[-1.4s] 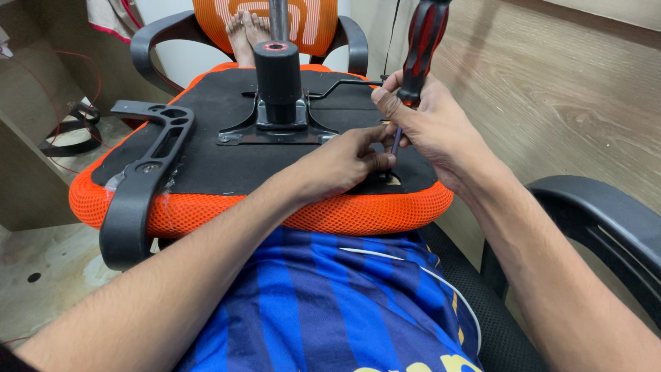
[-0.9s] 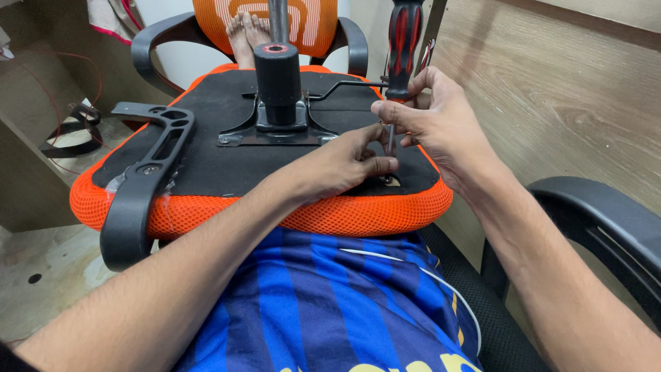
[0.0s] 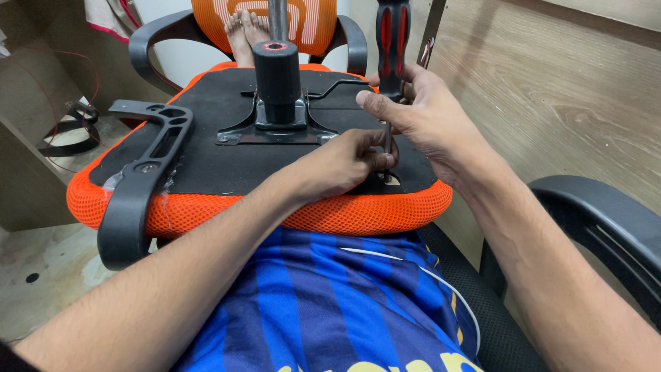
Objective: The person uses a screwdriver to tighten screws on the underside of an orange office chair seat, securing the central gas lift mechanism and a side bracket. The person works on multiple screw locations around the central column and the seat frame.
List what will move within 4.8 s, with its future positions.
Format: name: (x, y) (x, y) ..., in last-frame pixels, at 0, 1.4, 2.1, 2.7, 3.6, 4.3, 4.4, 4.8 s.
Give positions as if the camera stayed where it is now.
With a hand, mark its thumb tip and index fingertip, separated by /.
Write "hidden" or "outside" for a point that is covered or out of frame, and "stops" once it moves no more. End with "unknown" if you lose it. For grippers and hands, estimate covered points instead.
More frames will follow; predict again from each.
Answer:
red and black screwdriver: (390, 77) (379, 84) (411, 83) (411, 82) (403, 74) (411, 11) (356, 66) (332, 103)
left hand: (398, 159)/(395, 165) (393, 158)/(390, 162) (393, 159)/(388, 174) (396, 157)/(391, 176) (396, 158)/(392, 176) (372, 138)/(381, 155) (365, 131)/(374, 148) (334, 134)/(339, 151)
right hand: (361, 101)/(370, 83) (385, 84)/(361, 67) (399, 69)/(384, 48) (393, 54)/(389, 47) (389, 57)/(385, 56) (373, 23)/(381, 29) (331, 81)/(335, 84) (321, 122)/(335, 123)

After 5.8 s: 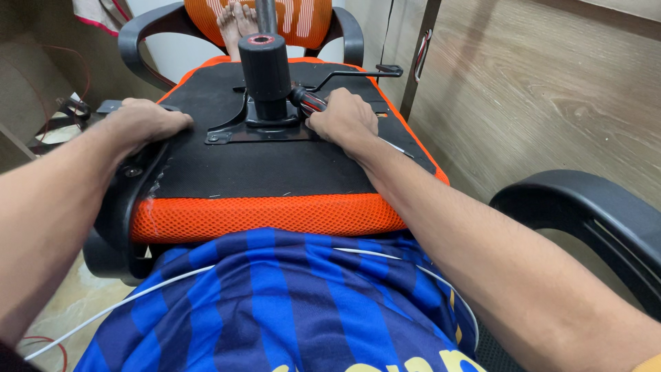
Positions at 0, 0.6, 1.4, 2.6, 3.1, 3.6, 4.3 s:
red and black screwdriver: (316, 105) (320, 106) (406, 112) (404, 107) (409, 111) (397, 107) (323, 109)
left hand: (193, 123)/(161, 127) (163, 111)/(125, 123) (143, 134)/(149, 168) (122, 138)/(131, 166) (124, 135)/(130, 162) (128, 132)/(117, 160) (113, 106)/(112, 110)
right hand: (312, 126)/(324, 119) (317, 126)/(327, 119) (390, 128)/(399, 130) (386, 120)/(394, 128) (391, 125)/(400, 133) (386, 119)/(398, 113) (329, 120)/(325, 103)

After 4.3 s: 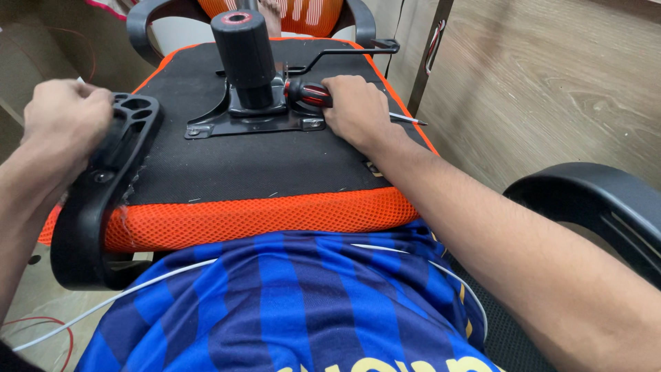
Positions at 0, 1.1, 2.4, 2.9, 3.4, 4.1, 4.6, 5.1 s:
red and black screwdriver: (322, 97) (384, 19) (338, 12) (332, 10) (328, 15) (331, 15) (322, 17) (325, 13)
left hand: (99, 97)/(100, 102) (293, 94)/(300, 101) (307, 100)/(310, 100) (297, 97)/(305, 102) (295, 104)/(305, 105) (294, 98)/(304, 103) (313, 111)/(311, 107) (312, 96)/(322, 102)
right hand: (329, 109)/(324, 90) (366, 15)/(375, 1) (329, 20)/outside (322, 19)/outside (319, 23)/outside (324, 24)/outside (308, 29)/outside (317, 24)/outside

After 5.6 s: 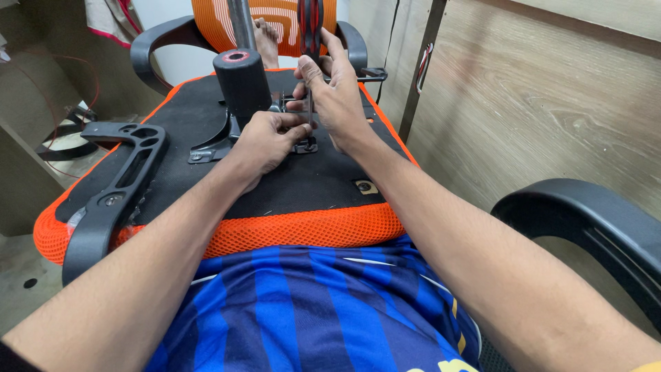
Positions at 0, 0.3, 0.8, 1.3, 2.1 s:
red and black screwdriver: (311, 50) (310, 50) (310, 50) (292, 48) (309, 49)
right hand: (303, 61)/(323, 26) (302, 62)/(322, 25) (303, 54)/(299, 43) (297, 41)/(281, 49) (300, 41)/(293, 47)

